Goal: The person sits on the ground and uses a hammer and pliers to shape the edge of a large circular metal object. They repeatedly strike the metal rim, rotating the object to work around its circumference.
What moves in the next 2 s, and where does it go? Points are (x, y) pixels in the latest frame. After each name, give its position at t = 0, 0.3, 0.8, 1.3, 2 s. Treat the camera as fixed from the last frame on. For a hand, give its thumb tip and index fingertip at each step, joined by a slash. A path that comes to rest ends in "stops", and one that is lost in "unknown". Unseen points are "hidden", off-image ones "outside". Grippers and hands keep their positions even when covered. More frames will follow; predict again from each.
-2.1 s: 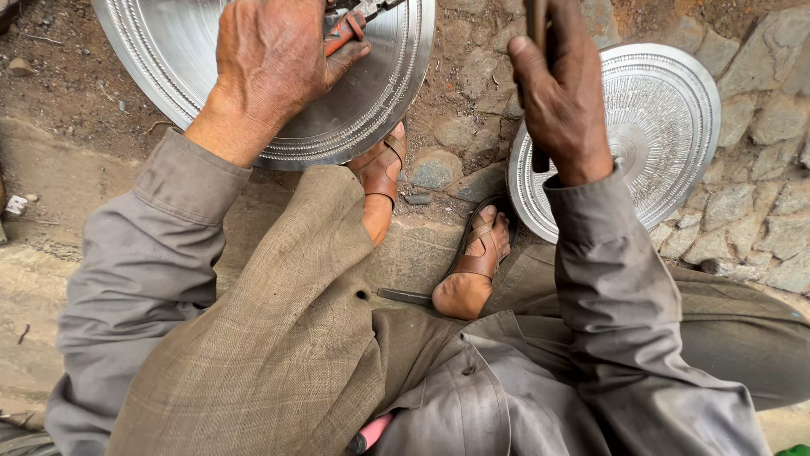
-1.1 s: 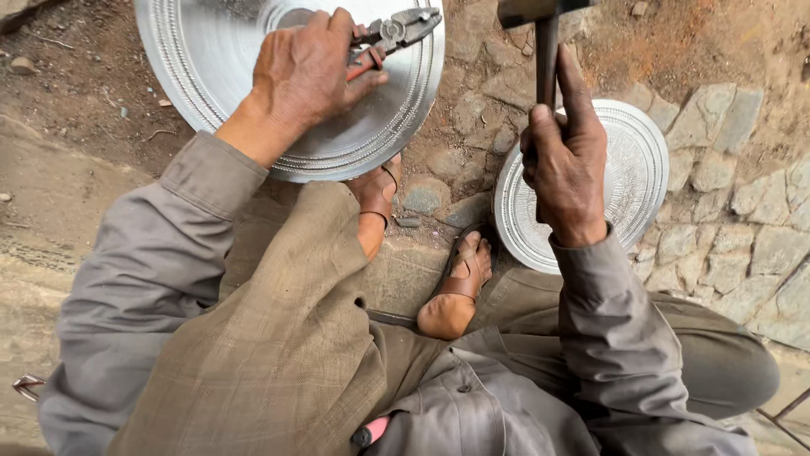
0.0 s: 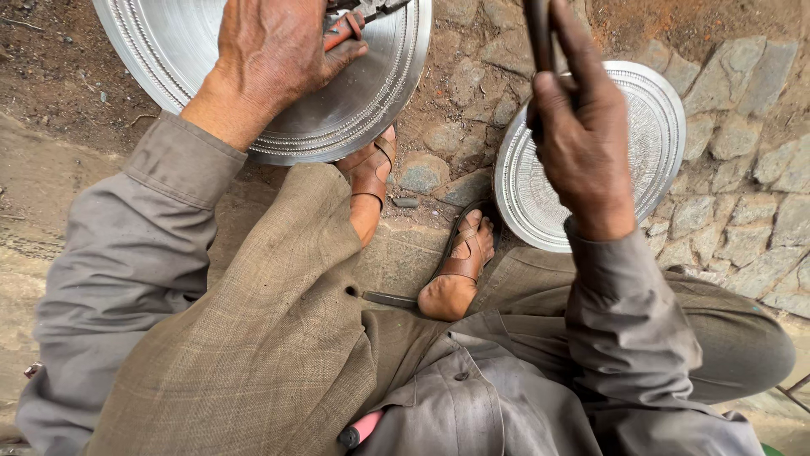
small wooden-handled hammer: (542, 41) (542, 50) (544, 66) (536, 69) (490, 12)
red-handled pliers with small chisel bit: (354, 15) (367, 10) (355, 14) (347, 24) (371, 22)
left hand: (355, 53)/(322, 8) (370, 48)/outside (360, 50)/(337, 20) (348, 58)/(330, 26) (374, 58)/(326, 18)
right hand: (545, 83)/(566, 20) outside (540, 111)/(561, 50) (537, 114)/(557, 55) (498, 41)/outside

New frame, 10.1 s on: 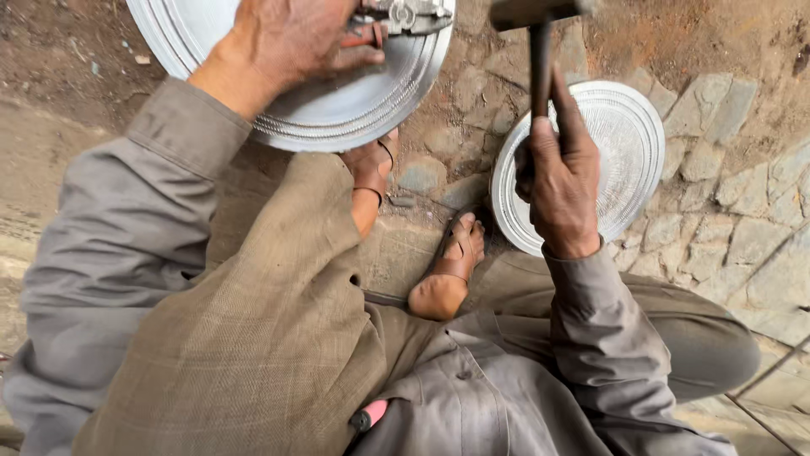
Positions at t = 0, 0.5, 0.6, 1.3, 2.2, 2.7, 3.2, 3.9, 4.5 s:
small wooden-handled hammer: (540, 70) (489, 124) (472, 128) (456, 159) stops
red-handled pliers with small chisel bit: (383, 22) (365, 35) (366, 72) (384, 173) (369, 208) (344, 150) (359, 155) (435, 180) (471, 86)
left hand: (372, 62)/(341, 13) (363, 76)/(331, 21) (361, 109)/(325, 72) (388, 196)/(366, 168) (388, 227)/(376, 192) (389, 168)/(347, 121) outside/(125, 346) (446, 335)/(419, 212) (494, 193)/(455, 142)
right hand: (539, 130)/(548, 81) (480, 137)/(487, 112) (464, 138)/(467, 116) (439, 184)/(429, 132) (410, 204)/(408, 180) (440, 243)/(458, 191) (334, 350)/(327, 322) outside/(332, 420) (390, 337)/(402, 294)

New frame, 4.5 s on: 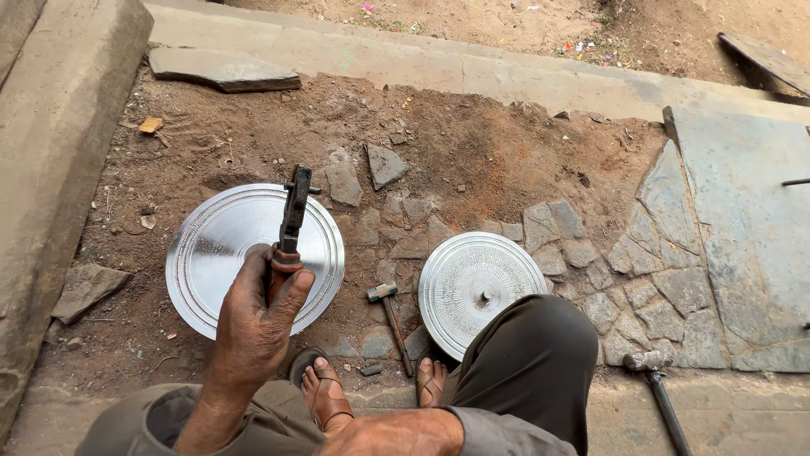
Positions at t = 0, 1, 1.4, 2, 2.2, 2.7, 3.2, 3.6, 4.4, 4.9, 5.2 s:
red-handled pliers with small chisel bit: (287, 247) (314, 268) (316, 278) (412, 303) (417, 307) (422, 302) (425, 303) (425, 302) (415, 305) stops
left hand: (310, 278)/(300, 271) (330, 296)/(324, 288) (340, 309)/(332, 303) (411, 338)/(392, 318) (413, 343)/(398, 327) (416, 344)/(402, 325) (423, 343)/(404, 324) (422, 342)/(403, 324) (413, 341)/(395, 326) (411, 342)/(396, 324) (410, 344)/(391, 329)
right hand: (328, 423)/(324, 382) (367, 326)/(369, 308) (368, 324)/(370, 307) (401, 331)/(382, 290) (403, 321)/(386, 290) (413, 316)/(390, 289) (416, 319)/(389, 286) (416, 314)/(392, 284) (405, 311)/(389, 283) (400, 310)/(389, 286) (398, 311)/(392, 290)

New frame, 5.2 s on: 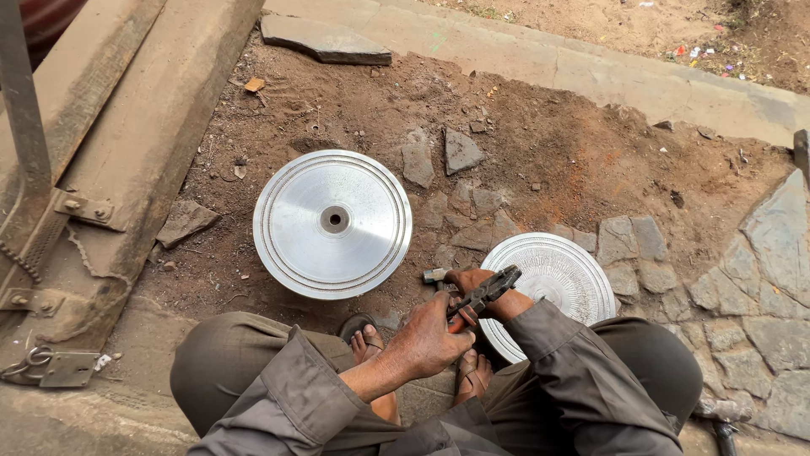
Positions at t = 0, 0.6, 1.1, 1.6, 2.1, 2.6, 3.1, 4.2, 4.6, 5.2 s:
red-handled pliers with small chisel bit: (473, 301) (468, 305) (462, 308) (444, 272) (456, 271) (456, 272) (448, 267) (434, 276) (433, 279) (426, 280)
left hand: (469, 339)/(450, 320) (465, 343)/(453, 326) (464, 341)/(449, 324) (457, 302)/(440, 296) (466, 302)/(450, 290) (464, 303)/(441, 290) (460, 306)/(450, 292) (449, 314)/(435, 299) (445, 312)/(427, 303) (441, 314)/(422, 307)
right hand: (453, 304)/(451, 282) (445, 303)/(443, 281) (442, 303)/(440, 285) (585, 319)/(576, 281) (587, 390)/(579, 364) (543, 302)/(543, 272) (481, 256)/(483, 252) (448, 290)/(450, 281) (445, 294)/(444, 279) (442, 294)/(444, 281)

